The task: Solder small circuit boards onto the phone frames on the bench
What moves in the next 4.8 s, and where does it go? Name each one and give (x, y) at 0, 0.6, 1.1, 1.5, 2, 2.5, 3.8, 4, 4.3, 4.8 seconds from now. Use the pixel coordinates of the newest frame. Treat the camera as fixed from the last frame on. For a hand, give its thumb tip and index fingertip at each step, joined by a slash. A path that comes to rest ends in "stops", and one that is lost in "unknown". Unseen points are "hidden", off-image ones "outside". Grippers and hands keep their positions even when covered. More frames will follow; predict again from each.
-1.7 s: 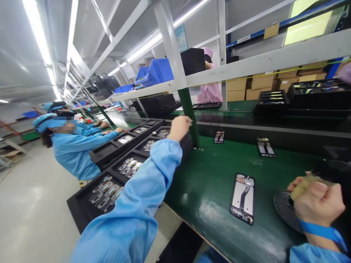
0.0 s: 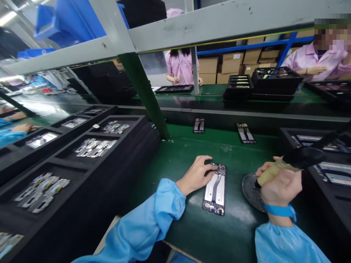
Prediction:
tape-wrapped electric screwdriver: (281, 167) (288, 166) (284, 171) (263, 167) (260, 164) (271, 162) (282, 160) (274, 158) (270, 158) (242, 172)
phone frame with flex cable: (215, 189) (221, 213) (220, 211) (219, 210) (218, 209) (222, 209) (217, 203) (219, 201) (219, 202) (208, 202)
small circuit board: (218, 170) (227, 179) (211, 174) (205, 172) (207, 172) (209, 169) (203, 166) (210, 164) (209, 165) (192, 173)
left hand: (215, 174)/(217, 168) (224, 193)/(227, 187) (226, 195)/(230, 188) (227, 194)/(231, 189) (226, 194)/(230, 189) (225, 192)/(228, 189) (219, 190)/(222, 189) stops
right hand: (290, 169)/(275, 158) (297, 170)/(277, 161) (305, 180)/(273, 161) (273, 172)/(254, 160) (274, 170)/(255, 159) (282, 167)/(261, 158) (299, 167)/(271, 155) (288, 164)/(265, 155) (285, 163)/(263, 155) (253, 181)/(234, 167)

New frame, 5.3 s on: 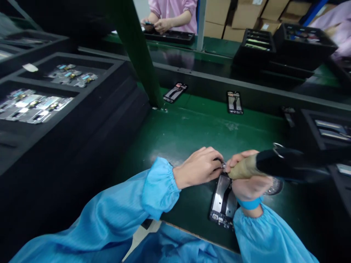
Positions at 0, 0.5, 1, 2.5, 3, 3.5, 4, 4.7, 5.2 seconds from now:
tape-wrapped electric screwdriver: (257, 165) (306, 145) (296, 143) hidden (287, 154) (287, 155) (291, 154) (296, 152) (292, 151)
phone frame with flex cable: (224, 197) (237, 123) (264, 107) stops
phone frame with flex cable: (235, 102) (235, 102) (246, 100) (221, 159) stops
small circuit board: (225, 169) (237, 111) (263, 99) stops
small circuit board: hidden hidden hidden hidden hidden (196, 135) (206, 141) (224, 144) (224, 143)
left hand: (224, 174)/(220, 172) (222, 140)/(224, 134) (250, 118)/(250, 111) (86, 120)/(95, 111) (104, 69)/(91, 59) (192, 126)/(195, 125) (204, 146)/(206, 140) (221, 148)/(223, 145) (220, 149)/(222, 142)
right hand: (272, 178)/(245, 156) (330, 154)/(293, 140) (312, 149)/(281, 140) unknown

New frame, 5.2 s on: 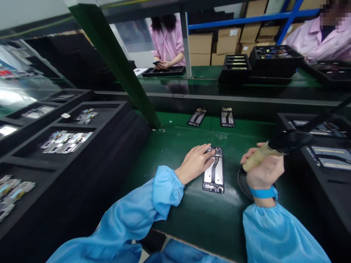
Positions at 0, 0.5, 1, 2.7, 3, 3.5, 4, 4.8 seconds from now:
tape-wrapped electric screwdriver: (264, 151) (272, 153) (270, 157) hidden (247, 155) (237, 157) (284, 154) (243, 161)
phone frame with flex cable: (214, 170) (220, 195) (220, 200) (213, 198) (209, 198) (207, 197) (215, 195) (201, 197)
small circuit board: (216, 153) (222, 169) (216, 171) (204, 172) (198, 173) (198, 172) (212, 169) (195, 172)
left hand: (214, 159)/(215, 152) (222, 177)/(224, 173) (224, 183)/(227, 178) (216, 181)/(219, 178) stops
right hand: (279, 156)/(260, 147) (282, 158)/(262, 149) (291, 164)/(261, 149) unknown

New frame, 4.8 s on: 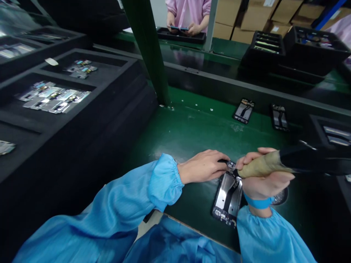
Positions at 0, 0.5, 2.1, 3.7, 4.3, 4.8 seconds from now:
tape-wrapped electric screwdriver: (276, 161) (266, 163) (314, 161) hidden hidden (301, 163)
phone frame with flex cable: (228, 195) (229, 196) (276, 106) stops
phone frame with flex cable: (243, 110) (243, 110) (242, 156) (233, 173) stops
small circuit board: (232, 169) (233, 169) (293, 95) stops
left hand: (226, 173)/(229, 170) (228, 179)/(225, 175) (232, 181)/(237, 169) unknown
right hand: (292, 176)/(259, 152) (278, 179)/(251, 155) (337, 169)/(300, 157) unknown

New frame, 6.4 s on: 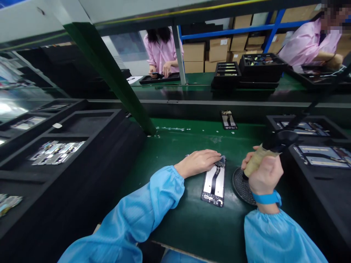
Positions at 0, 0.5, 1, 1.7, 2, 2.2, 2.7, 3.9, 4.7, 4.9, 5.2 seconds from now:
tape-wrapped electric screwdriver: (262, 153) (261, 153) (261, 153) (261, 153) (262, 152) (261, 152) (261, 154) (257, 161) (268, 157) (270, 157) (270, 155)
phone frame with flex cable: (214, 181) (214, 181) (214, 181) (214, 181) (214, 181) (214, 181) (218, 185) (214, 209) stops
small circuit board: (220, 161) (220, 163) (220, 161) (221, 164) (220, 162) (220, 162) (218, 164) (223, 185) stops
left hand: (215, 164)/(222, 160) (216, 168)/(221, 164) (216, 165)/(221, 163) (216, 167)/(223, 166) (216, 165)/(222, 163) (216, 167)/(222, 163) (213, 173)/(217, 172) (219, 189)/(222, 182) (219, 190)/(223, 183) (218, 190)/(221, 183) (212, 188)/(213, 187)
right hand: (271, 156)/(256, 149) (270, 156)/(256, 150) (271, 156)/(255, 149) (270, 156)/(255, 149) (271, 155)/(255, 149) (271, 156)/(256, 149) (267, 155)/(253, 150) (268, 168)/(246, 155) (281, 164)/(257, 154) (284, 164)/(258, 153) (282, 162)/(258, 152)

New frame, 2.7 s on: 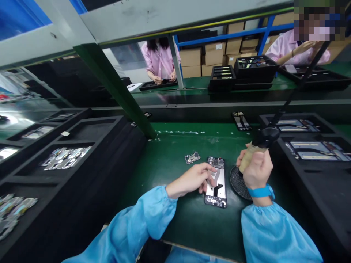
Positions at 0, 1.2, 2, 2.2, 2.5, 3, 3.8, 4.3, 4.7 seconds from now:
tape-wrapped electric screwdriver: (253, 150) (249, 157) (259, 153) (261, 152) (261, 151) (238, 157) (272, 153) (263, 151) (250, 164)
phone frame with flex cable: (216, 182) (216, 209) stops
small circuit board: (216, 163) (221, 182) stops
left hand: (211, 171)/(215, 170) (217, 186)/(220, 180) (217, 187)/(221, 181) (216, 187)/(220, 181) (211, 185)/(212, 185) stops
right hand: (258, 151)/(247, 147) (258, 162)/(240, 152) (270, 158)/(249, 151) (272, 158)/(250, 150) (271, 156)/(251, 149) (249, 163)/(230, 152) (283, 162)/(254, 150) (274, 155)/(254, 149) (263, 169)/(236, 157)

